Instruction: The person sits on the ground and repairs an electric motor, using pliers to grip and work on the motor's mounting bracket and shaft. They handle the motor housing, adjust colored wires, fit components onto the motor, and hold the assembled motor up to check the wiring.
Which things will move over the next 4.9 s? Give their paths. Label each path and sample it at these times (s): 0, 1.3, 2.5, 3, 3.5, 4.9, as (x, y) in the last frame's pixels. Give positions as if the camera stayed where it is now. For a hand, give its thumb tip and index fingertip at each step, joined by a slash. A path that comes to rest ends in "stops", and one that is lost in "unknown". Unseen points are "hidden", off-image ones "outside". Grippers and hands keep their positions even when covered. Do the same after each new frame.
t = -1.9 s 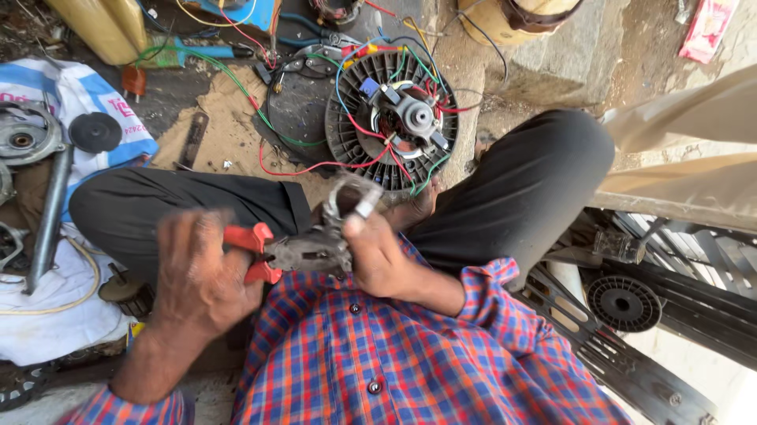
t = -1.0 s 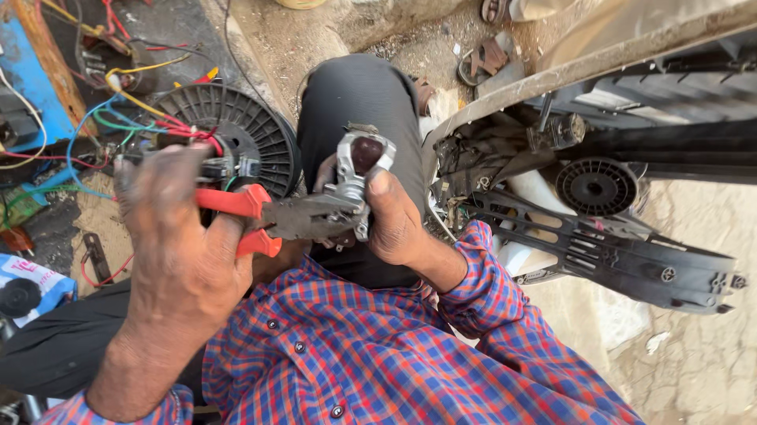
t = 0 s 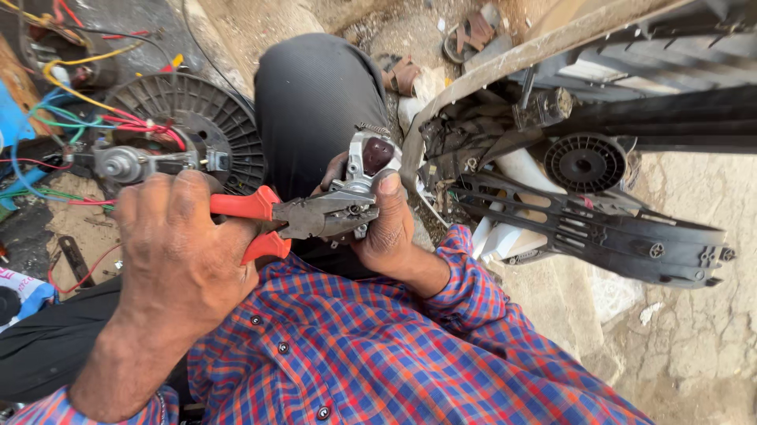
red-handled pliers: (279, 218) (99, 238) outside stops
silver metal motor bracket with shaft: (367, 177) (276, 112) (272, 99) (293, 83) (283, 99) (305, 113)
left hand: (270, 241)/(255, 216) (98, 255)/(81, 241) (237, 173)/(194, 137) (216, 169)/(194, 148) (168, 136)/(176, 123) (106, 253)/(93, 238)
right hand: (396, 182)/(335, 180) (304, 88)/(262, 105) (284, 122)/(261, 84) (303, 108)/(272, 78) (279, 111)/(272, 74) (342, 105)/(290, 101)

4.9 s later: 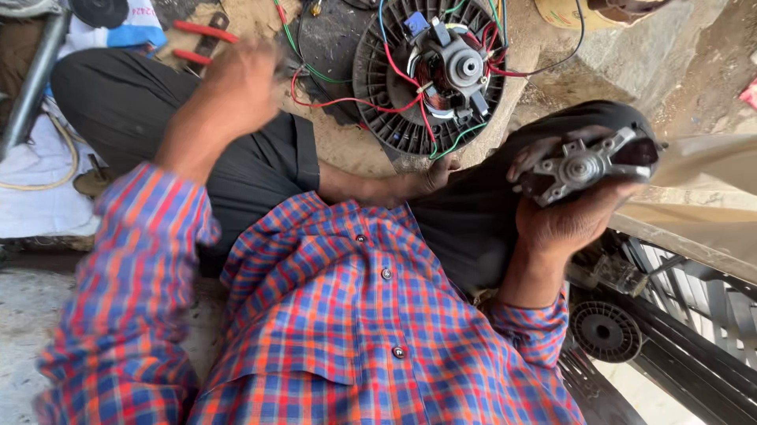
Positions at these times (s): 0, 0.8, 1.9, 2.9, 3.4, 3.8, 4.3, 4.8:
red-handled pliers: (215, 45) (251, 53) (394, 142) (347, 290) (214, 22) (261, 27) (261, 27) (220, 31)
silver metal motor bracket with shaft: (582, 165) (582, 164) (550, 168) (499, 265) (562, 167) (536, 163) (518, 181) (544, 184)
left hand: (280, 77)/(281, 56) (233, 53)/(224, 34) (328, 120)/(307, 112) (292, 302)/(272, 350) (188, 44)/(161, 45) (393, 160)/(391, 148) (472, 171)/(470, 160) (194, 62)/(189, 13)
right hand: (629, 194)/(572, 145) (645, 185)/(577, 141) (535, 200)/(516, 141) (455, 242)/(462, 215) (580, 196)/(536, 144) (512, 194)/(508, 138) (477, 204)/(486, 155) (536, 215)/(508, 164)

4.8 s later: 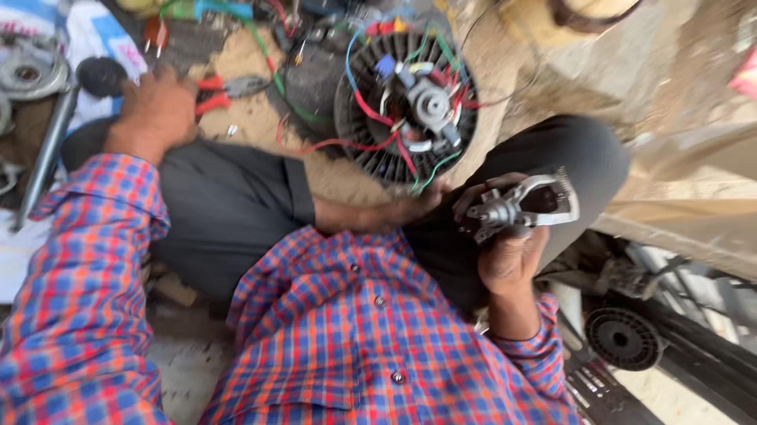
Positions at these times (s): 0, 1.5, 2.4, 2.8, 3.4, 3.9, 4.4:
red-handled pliers: (213, 92) (357, 228) (353, 228) (369, 224) (343, 246) (366, 232) (349, 296)
silver metal motor bracket with shaft: (523, 205) (510, 233) (520, 224) (525, 220) (534, 222) (535, 220) (505, 276)
left hand: (192, 121)/(184, 78) (296, 264)/(299, 233) (299, 241)/(291, 204) (298, 227)/(295, 197) (316, 295)/(305, 249) (310, 239)/(303, 205) (317, 335)/(300, 332)
right hand: (516, 238)/(488, 188) (460, 264)/(477, 213) (491, 253)/(483, 198) (496, 250)/(494, 193) (508, 240)/(502, 190) (506, 245)/(504, 188) (460, 267)/(466, 227)

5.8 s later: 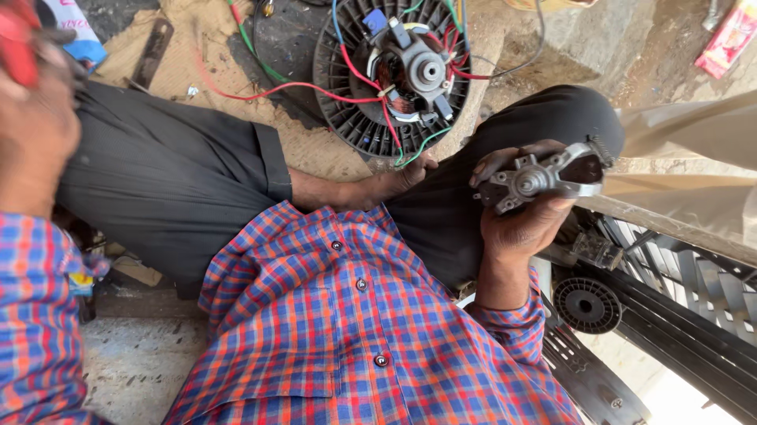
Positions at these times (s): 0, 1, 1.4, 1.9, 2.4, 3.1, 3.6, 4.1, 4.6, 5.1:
red-handled pliers: (17, 41) (185, 17) stops
silver metal motor bracket with shaft: (544, 177) (515, 182) (505, 201) (506, 204) (521, 206) (490, 255) (448, 243) (405, 221) (418, 204) (406, 199)
left hand: (99, 85)/(76, 71) (457, 180)/(473, 162) (466, 179)/(453, 177) (466, 184)/(462, 177) (460, 201)/(460, 188) (441, 234)/(431, 229) (405, 220)/(391, 219) (372, 198)/(357, 197) (369, 197)/(360, 194) (361, 194)/(351, 194)
right hand: (567, 202)/(528, 154) (500, 215)/(484, 153) (466, 219)/(479, 164) (470, 217)/(481, 162) (481, 213)/(493, 164) (446, 242)/(471, 209) (410, 238)/(429, 200) (365, 223)/(376, 197) (378, 227)/(391, 176) (366, 225)/(379, 178)

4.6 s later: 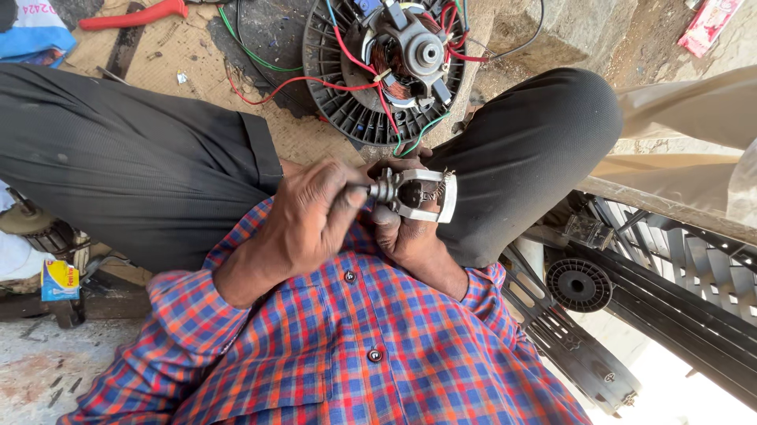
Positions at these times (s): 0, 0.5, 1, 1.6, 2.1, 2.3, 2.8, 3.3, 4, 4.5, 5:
silver metal motor bracket with shaft: (414, 194) (403, 189) (394, 196) (373, 181) hidden hidden hidden hidden hidden hidden hidden
electric motor with round black base and colored wires: (388, 61) (388, 61) (388, 61) (388, 61) (388, 61) (388, 61) (391, 38) (399, 33) (393, 44) (405, 61) (402, 70)
small black round coupler: hidden hidden hidden (301, 185) (301, 82) hidden hidden hidden hidden hidden hidden
left hand: (364, 187)/(354, 184) (356, 185)/(346, 184) (361, 173)/(347, 181) (299, 153)/(303, 176) (339, 71)/(330, 51) (366, 67)/(373, 37) (410, 84)/(419, 38) (419, 73)/(435, 28) (424, 67)/(444, 16) (412, 63)/(443, 3) (406, 72)/(431, 7)
right hand: (374, 218)/(386, 165) (361, 216)/(373, 168) (353, 221)/(368, 173) (335, 211)/(348, 179) (282, 170)/(284, 146) (355, 270)/(347, 225) (430, 129)/(444, 52) (430, 126)/(448, 46) (427, 139)/(442, 70) stops

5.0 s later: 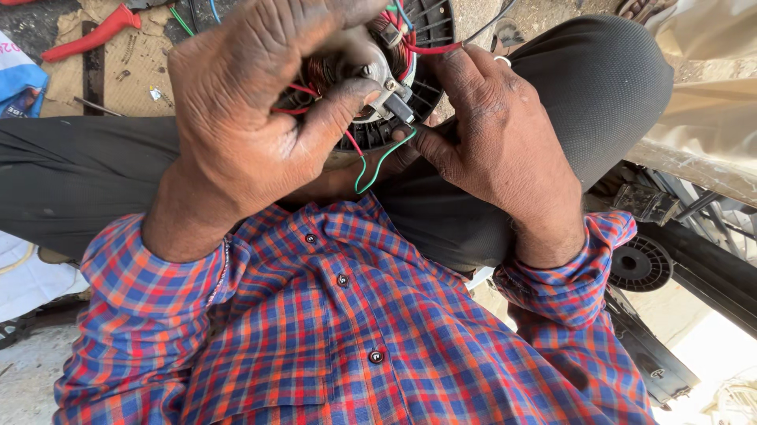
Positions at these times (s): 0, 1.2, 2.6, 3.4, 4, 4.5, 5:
electric motor with round black base and colored wires: (373, 65) (306, 60) (291, 73) (301, 51) (298, 43) (302, 44) (347, 31)
small black round coupler: hidden (49, 82) hidden outside hidden hidden hidden
left hand: (358, 90)/(355, 15) (66, 65)/(47, 62) (171, 40)/(157, 31) outside outside (86, 28)/(77, 15) unknown
right hand: (422, 140)/(430, 57) (406, 46)/(398, 40) (423, 79)/(399, 69) (378, 96)/(352, 60) (396, 44)/(403, 37) (394, 8)/(423, 11) outside

